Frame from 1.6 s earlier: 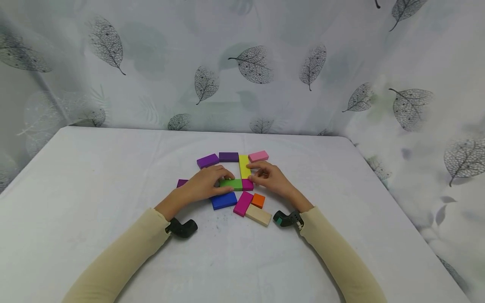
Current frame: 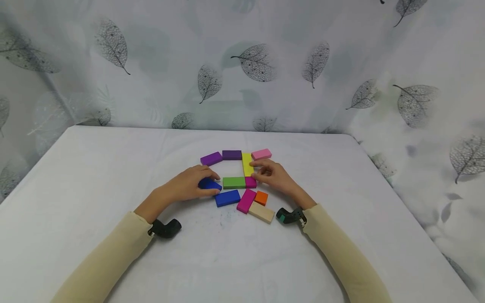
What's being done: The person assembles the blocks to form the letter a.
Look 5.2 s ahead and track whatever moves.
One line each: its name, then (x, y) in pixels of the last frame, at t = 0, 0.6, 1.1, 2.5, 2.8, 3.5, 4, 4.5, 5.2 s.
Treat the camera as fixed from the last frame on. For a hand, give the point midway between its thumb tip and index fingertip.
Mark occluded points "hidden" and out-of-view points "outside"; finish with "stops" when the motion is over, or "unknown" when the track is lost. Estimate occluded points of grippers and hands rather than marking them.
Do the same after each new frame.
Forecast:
left hand: (220, 187) (215, 188) (215, 186) (216, 185) (216, 184) (214, 182) (207, 183) (197, 186) (188, 190)

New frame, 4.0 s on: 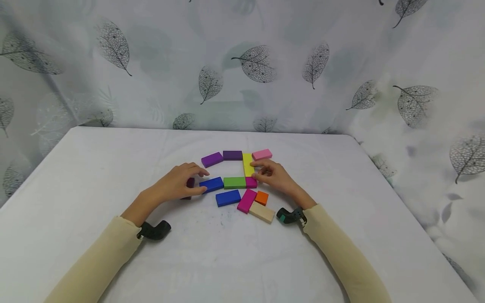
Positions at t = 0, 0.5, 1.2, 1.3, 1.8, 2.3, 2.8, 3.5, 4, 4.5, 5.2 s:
plum purple rectangular block: (189, 186) (189, 186) (185, 188) (185, 189) (185, 189) (187, 194) (187, 198) (188, 203) stops
left hand: (208, 183) (198, 185) (189, 190) (188, 190) (187, 190) (189, 195) (189, 200) (191, 204) (194, 206) stops

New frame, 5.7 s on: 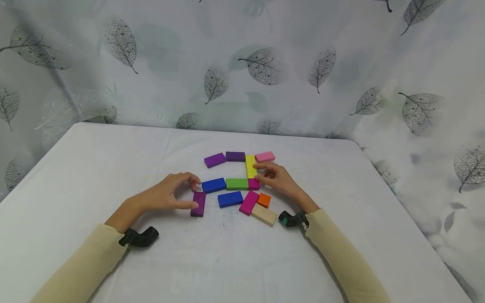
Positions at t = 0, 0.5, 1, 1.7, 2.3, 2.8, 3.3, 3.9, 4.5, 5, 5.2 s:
blue rectangular block: (230, 199) (230, 199) (230, 199) (230, 199) (230, 200) (230, 200) (228, 202) (227, 210) (222, 216) (219, 223) (217, 225)
left hand: (200, 196) (207, 193) (220, 199) (226, 202) (226, 203) (227, 202) (225, 203) (223, 210) (219, 217) (215, 223) (213, 226)

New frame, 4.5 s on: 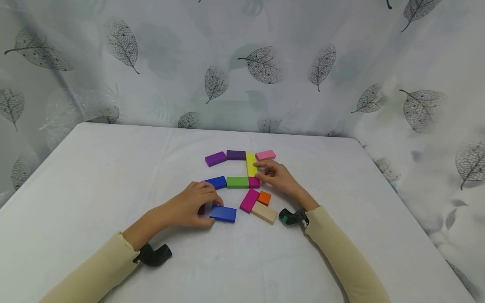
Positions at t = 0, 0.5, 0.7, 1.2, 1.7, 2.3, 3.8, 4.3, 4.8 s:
blue rectangular block: (223, 214) (219, 221) (217, 223) stops
left hand: (220, 214) (215, 221) (213, 223) (209, 223) (209, 225) (199, 211) (207, 224) (209, 223) (214, 224)

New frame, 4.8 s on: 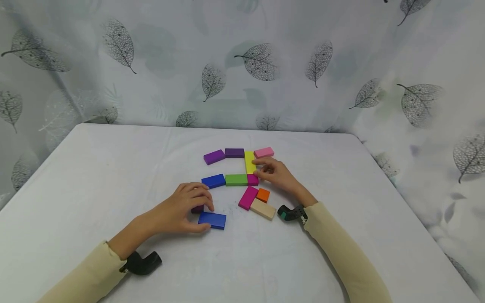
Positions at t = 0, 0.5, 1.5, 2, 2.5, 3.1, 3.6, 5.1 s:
long magenta block: (248, 198) (248, 198) (248, 198) (248, 198) (248, 199) (246, 203) (246, 204) (245, 212)
left hand: (212, 221) (226, 219) (248, 207) (251, 201) (249, 202) (251, 206) (252, 206) (250, 217)

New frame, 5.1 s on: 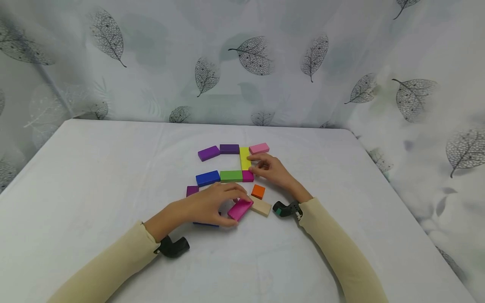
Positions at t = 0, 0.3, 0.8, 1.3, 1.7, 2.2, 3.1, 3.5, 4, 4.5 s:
long magenta block: (240, 210) (239, 218) (235, 219) stops
left hand: (246, 214) (245, 223) (240, 223) (239, 220) (237, 220) (236, 220) (240, 220) (246, 205) (254, 197) (256, 203)

